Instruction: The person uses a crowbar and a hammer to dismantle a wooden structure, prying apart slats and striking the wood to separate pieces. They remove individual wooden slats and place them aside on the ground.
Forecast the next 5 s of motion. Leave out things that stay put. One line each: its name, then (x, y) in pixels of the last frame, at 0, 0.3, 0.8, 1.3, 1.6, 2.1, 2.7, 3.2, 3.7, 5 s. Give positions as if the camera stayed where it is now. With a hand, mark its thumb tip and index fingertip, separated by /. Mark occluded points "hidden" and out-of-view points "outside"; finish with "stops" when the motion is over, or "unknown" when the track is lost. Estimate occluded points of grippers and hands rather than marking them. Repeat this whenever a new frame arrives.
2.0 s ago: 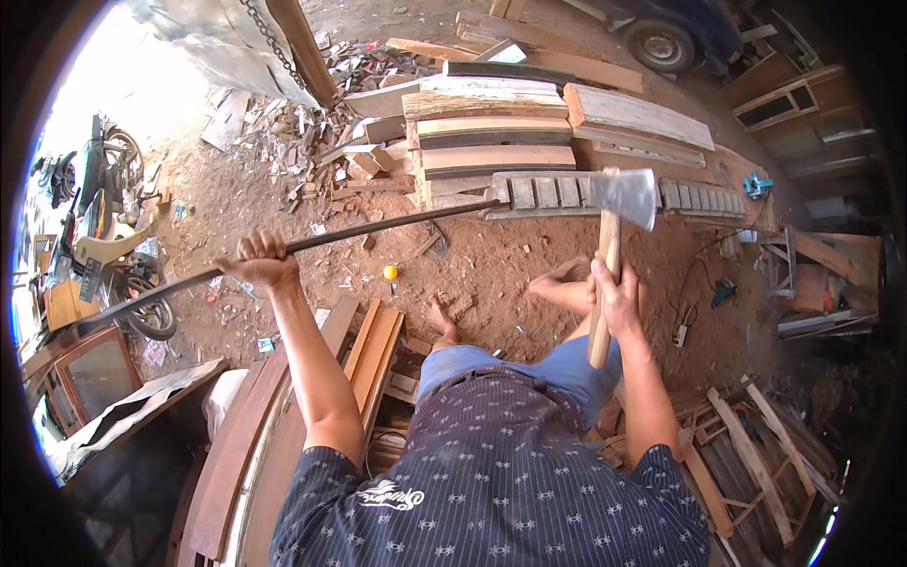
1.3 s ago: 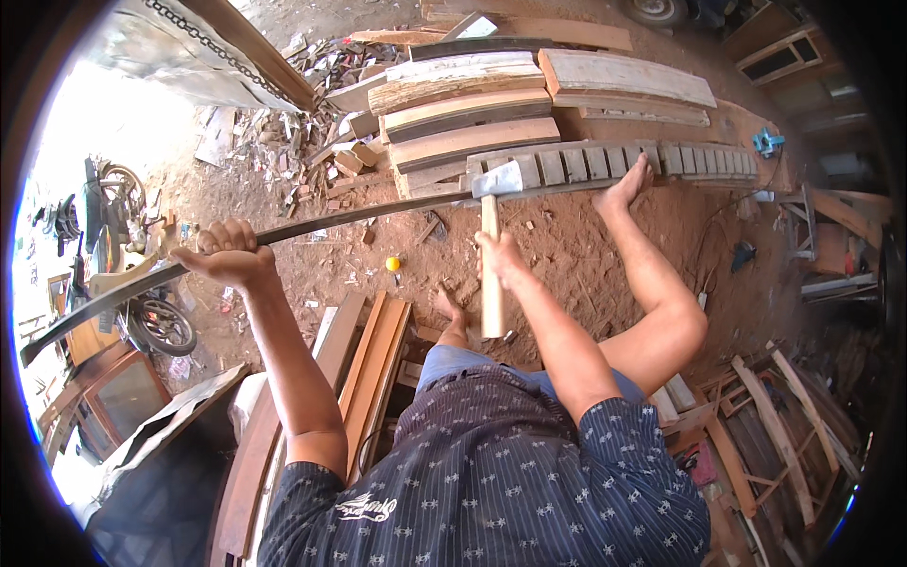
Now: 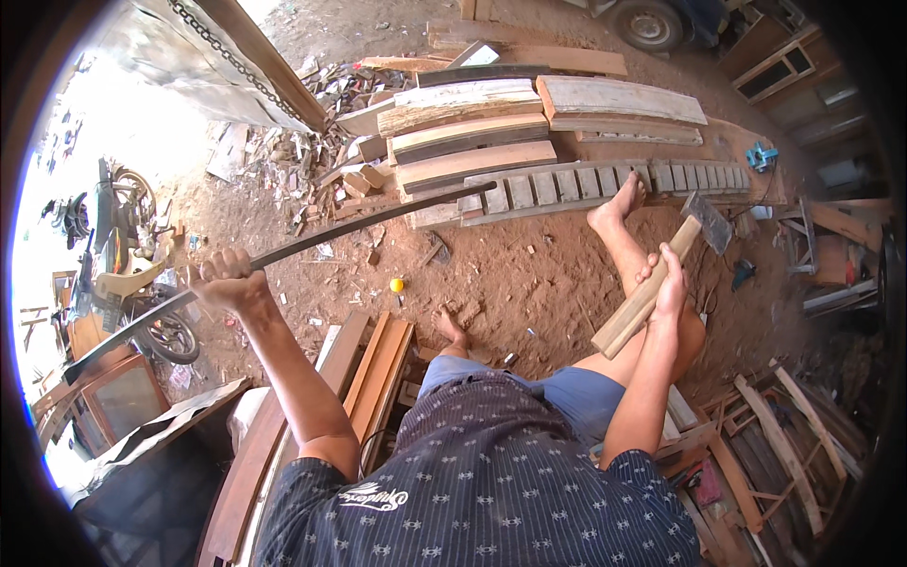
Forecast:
long black metal crowbar: (283, 252) (280, 267) (289, 272) (282, 261) (286, 256) (285, 248) (275, 258) (274, 272) (294, 281) (289, 242)
axe with wooden handle: (673, 258) (636, 259) (601, 249) (501, 250) (552, 237) (510, 267) (626, 245) (575, 245) (574, 235) (489, 246)
left hand: (189, 266)/(212, 280) (196, 277)/(215, 294) (214, 279)/(229, 292) (210, 264)/(226, 280) (212, 255)/(228, 274) (212, 252)/(230, 268) (202, 261)/(217, 281) (218, 280)/(231, 296) (233, 286)/(245, 301) (222, 242)/(234, 256)
right hand: (667, 243)/(659, 251) (630, 250)/(622, 254) (594, 237)/(591, 242) (491, 243)/(491, 247) (544, 225)/(541, 230) (503, 253)/(501, 260) (617, 233)/(613, 235) (566, 235)/(564, 237) (563, 226)/(561, 226) (477, 246)/(481, 250)

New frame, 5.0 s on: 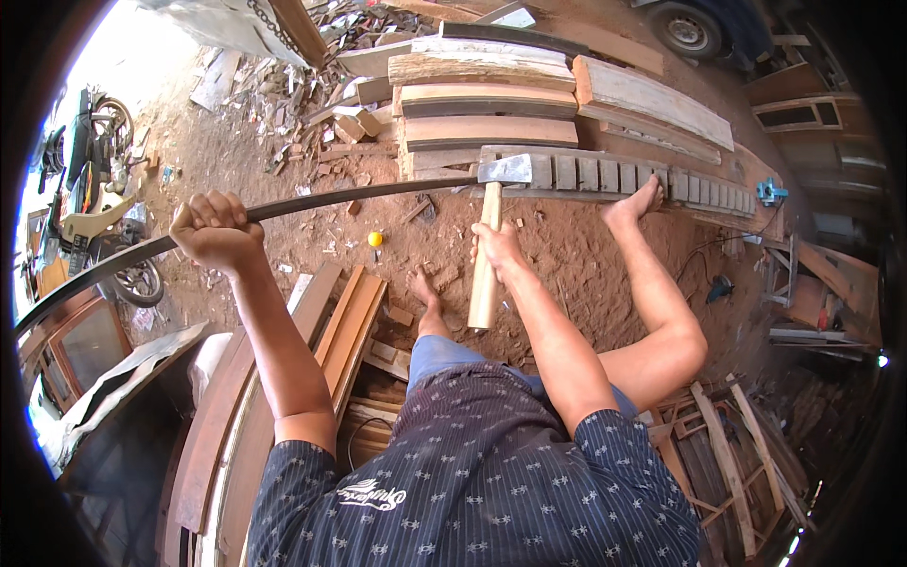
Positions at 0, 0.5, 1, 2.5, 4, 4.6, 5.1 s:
long black metal crowbar: (269, 210) (263, 200) (249, 206) (264, 187) (251, 318) (222, 339) (315, 226)
axe with wooden handle: (490, 227) (698, 240) (540, 233) (480, 226) (542, 154) stops
small grey wooden slat: (486, 160) (486, 160) (486, 160) (486, 160) (467, 165) (426, 164) (599, 386)
left hand: (188, 208)/(202, 226) (194, 180)/(206, 208) (175, 206)/(194, 223) (198, 178)/(207, 202) (144, 360)/(164, 375) (167, 340)/(190, 354) (316, 187)/(330, 178)
right hand: (478, 225)/(480, 229) (682, 217)/(673, 222) (524, 225)/(523, 227) (464, 223)/(464, 228) (456, 180)/(458, 173) (423, 159)/(431, 151) (589, 364)/(591, 362)

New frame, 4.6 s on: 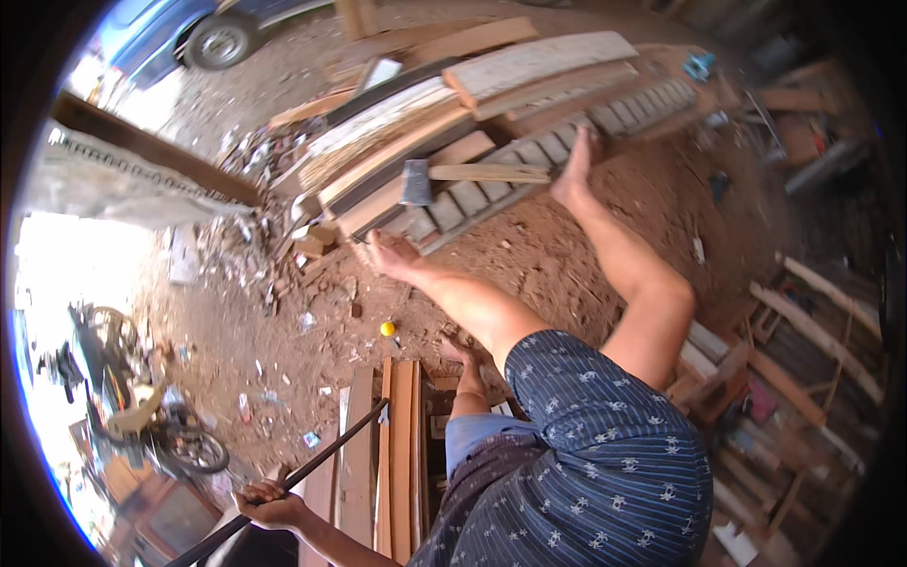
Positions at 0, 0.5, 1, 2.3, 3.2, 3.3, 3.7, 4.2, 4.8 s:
long black metal crowbar: (291, 479) (318, 351) (376, 294) (486, 94) (458, 88) stops
axe with wooden handle: (465, 173) (465, 173) (465, 173) (451, 186) (513, 67) stops
long grey slatted wooden frame: (553, 150) (553, 150) (553, 150) (553, 150) (553, 150) (553, 150) (566, 167) (596, 171) (603, 35)
small grey wooden slat: (368, 252) (644, 346) hidden hidden hidden hidden hidden hidden hidden
left hand: (230, 495)/(253, 500) (279, 327)/(287, 313) (396, 249)/(426, 282) (477, 182)/(447, 206) (527, 77)/(502, 95) (531, 78)/(505, 97) (567, 118)/(548, 116) (609, 143)/(574, 155) (634, 54)/(609, 63)
right hand: (369, 247)/(373, 235) (629, 333)/(630, 330) (702, 422)/(703, 425) (591, 98)/(591, 88) (621, 95)/(617, 87) (629, 94)/(631, 87) (649, 101)/(641, 116) (682, 95)/(666, 102) (662, 113)/(634, 74)

